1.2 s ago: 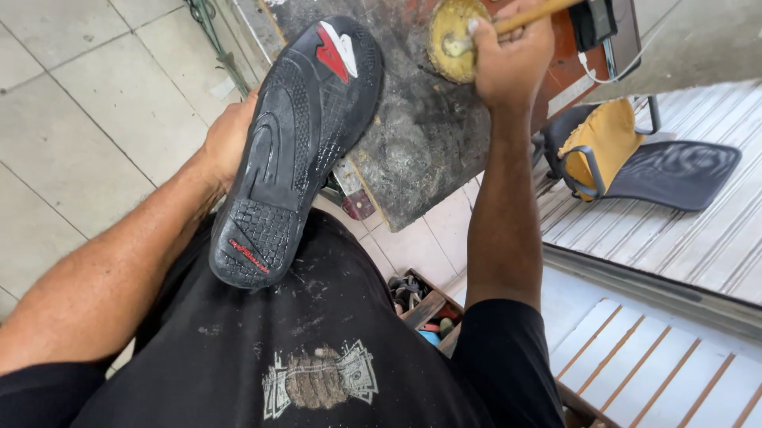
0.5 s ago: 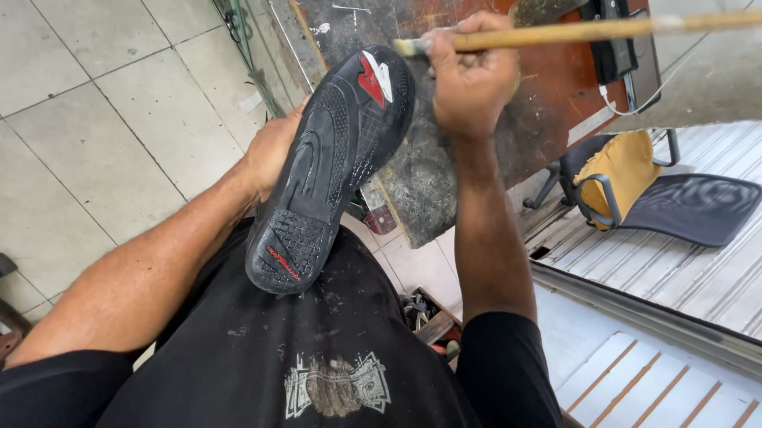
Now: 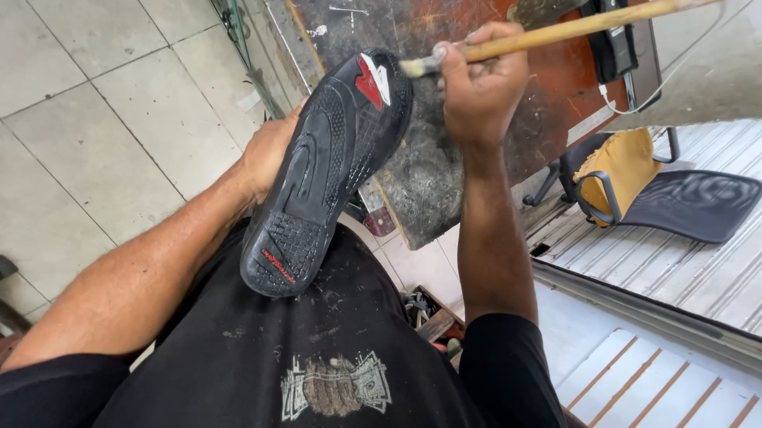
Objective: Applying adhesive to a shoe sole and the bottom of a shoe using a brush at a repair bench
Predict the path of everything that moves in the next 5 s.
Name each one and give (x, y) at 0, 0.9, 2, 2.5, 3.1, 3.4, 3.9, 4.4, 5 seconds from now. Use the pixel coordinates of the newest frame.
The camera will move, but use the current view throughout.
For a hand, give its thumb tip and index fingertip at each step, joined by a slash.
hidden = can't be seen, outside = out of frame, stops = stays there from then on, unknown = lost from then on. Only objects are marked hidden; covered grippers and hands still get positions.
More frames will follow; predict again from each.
black shoe with red and white logo on sole: (326, 172) (312, 183) (329, 173) (330, 177) (314, 172) (312, 166) (306, 170) (313, 170) (324, 172)
long wooden-handled glue brush: (560, 32) (446, 44) (474, 172) (467, 204) (539, 146) (545, 76) (532, 60) (551, 47) (527, 68)
left hand: (306, 106)/(321, 113) (307, 102)/(323, 155) (302, 104)/(330, 147) (307, 104)/(325, 146) (299, 113)/(307, 132) (294, 115)/(295, 128) (292, 142)/(288, 118) (296, 112)/(300, 118) (311, 113)/(322, 110)
right hand: (446, 45)/(463, 49) (357, 68)/(381, 63) (375, 185)/(392, 182) (353, 249)/(368, 242) (450, 121)/(445, 135) (522, 58)/(540, 71) (504, 60)/(516, 60) (515, 44)/(528, 44) (402, 97)/(416, 101)

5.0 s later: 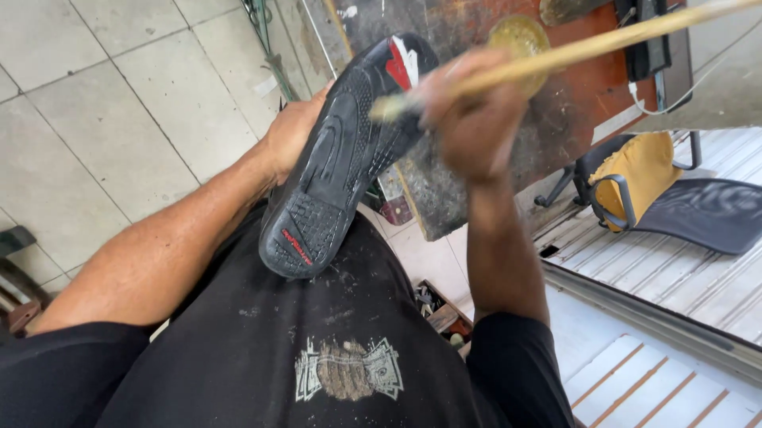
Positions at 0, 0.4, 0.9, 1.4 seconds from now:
long wooden-handled glue brush: (566, 55) (587, 24) (469, 114) (422, 156)
left hand: (334, 96)/(344, 94) (331, 79)/(342, 110) (328, 85)/(346, 138) (323, 87)/(346, 137)
right hand: (431, 81)/(446, 85) (471, 34)/(478, 43) (363, 140)/(383, 131) (319, 210)/(342, 191)

